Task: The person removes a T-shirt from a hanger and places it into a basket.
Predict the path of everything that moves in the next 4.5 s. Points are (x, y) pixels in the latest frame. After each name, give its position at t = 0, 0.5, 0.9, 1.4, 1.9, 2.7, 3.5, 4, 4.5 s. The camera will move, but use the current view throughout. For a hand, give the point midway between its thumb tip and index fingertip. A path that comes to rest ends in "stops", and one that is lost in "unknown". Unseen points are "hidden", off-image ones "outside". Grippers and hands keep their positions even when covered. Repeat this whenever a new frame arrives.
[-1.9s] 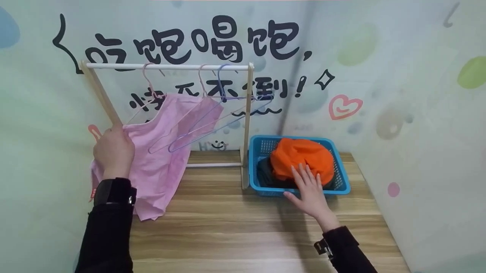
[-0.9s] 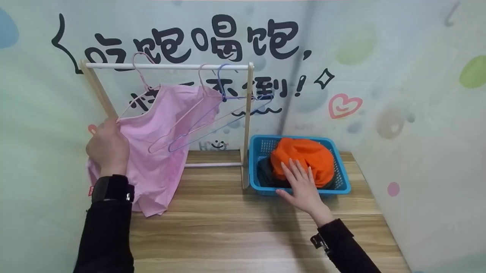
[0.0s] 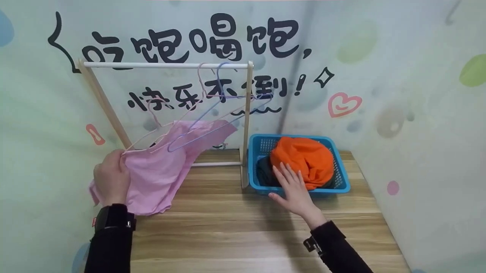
pink T-shirt: (158, 167) (158, 180) (164, 185) (169, 186) (173, 191) (226, 197) (233, 193) (237, 191) (237, 190)
pink plastic hanger: (163, 135) (162, 159) (164, 177) (179, 189) (187, 177) (245, 175) (267, 173) (271, 170) (273, 169)
left hand: (123, 149) (126, 173) (131, 190) (147, 190) (144, 179) (202, 169) (194, 168) (193, 166) (193, 163)
right hand: (270, 175) (268, 179) (262, 182) (252, 185) (246, 178) (244, 165) (268, 163) (274, 159) (275, 159)

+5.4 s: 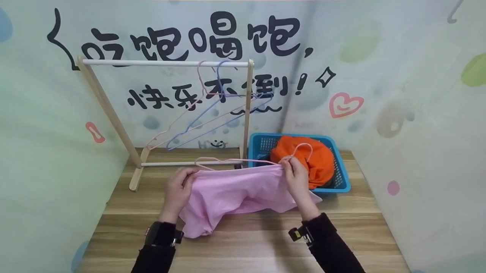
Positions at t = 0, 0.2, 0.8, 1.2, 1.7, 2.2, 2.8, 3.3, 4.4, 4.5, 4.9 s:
pink T-shirt: (237, 193) (237, 197) (235, 202) (235, 201) (235, 202) (234, 201) (231, 204) stops
pink plastic hanger: (275, 167) (271, 168) (258, 177) (255, 177) (248, 179) (218, 176) (189, 147) (140, 119) (159, 101) (159, 100) (174, 108)
left hand: (197, 167) (199, 162) (218, 173) (211, 176) (199, 176) (164, 178) (145, 168) (117, 156) (124, 127) (125, 126) (136, 128)
right hand: (281, 155) (274, 158) (261, 165) (259, 166) (273, 167) (297, 168) (300, 186) (304, 186) (299, 188) (299, 189) (279, 195)

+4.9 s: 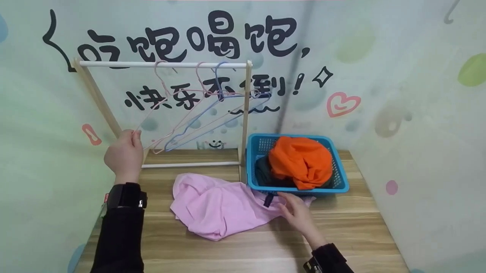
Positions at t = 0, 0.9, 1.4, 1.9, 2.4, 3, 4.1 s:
pink T-shirt: (229, 206) (230, 207) (231, 206) (236, 207) (230, 202) (253, 168) hidden
left hand: (134, 128) (116, 156) (144, 176) (170, 187) (191, 190) (204, 194) unknown
right hand: (277, 194) (244, 206) (242, 208) (252, 200) (250, 188) (266, 143) unknown

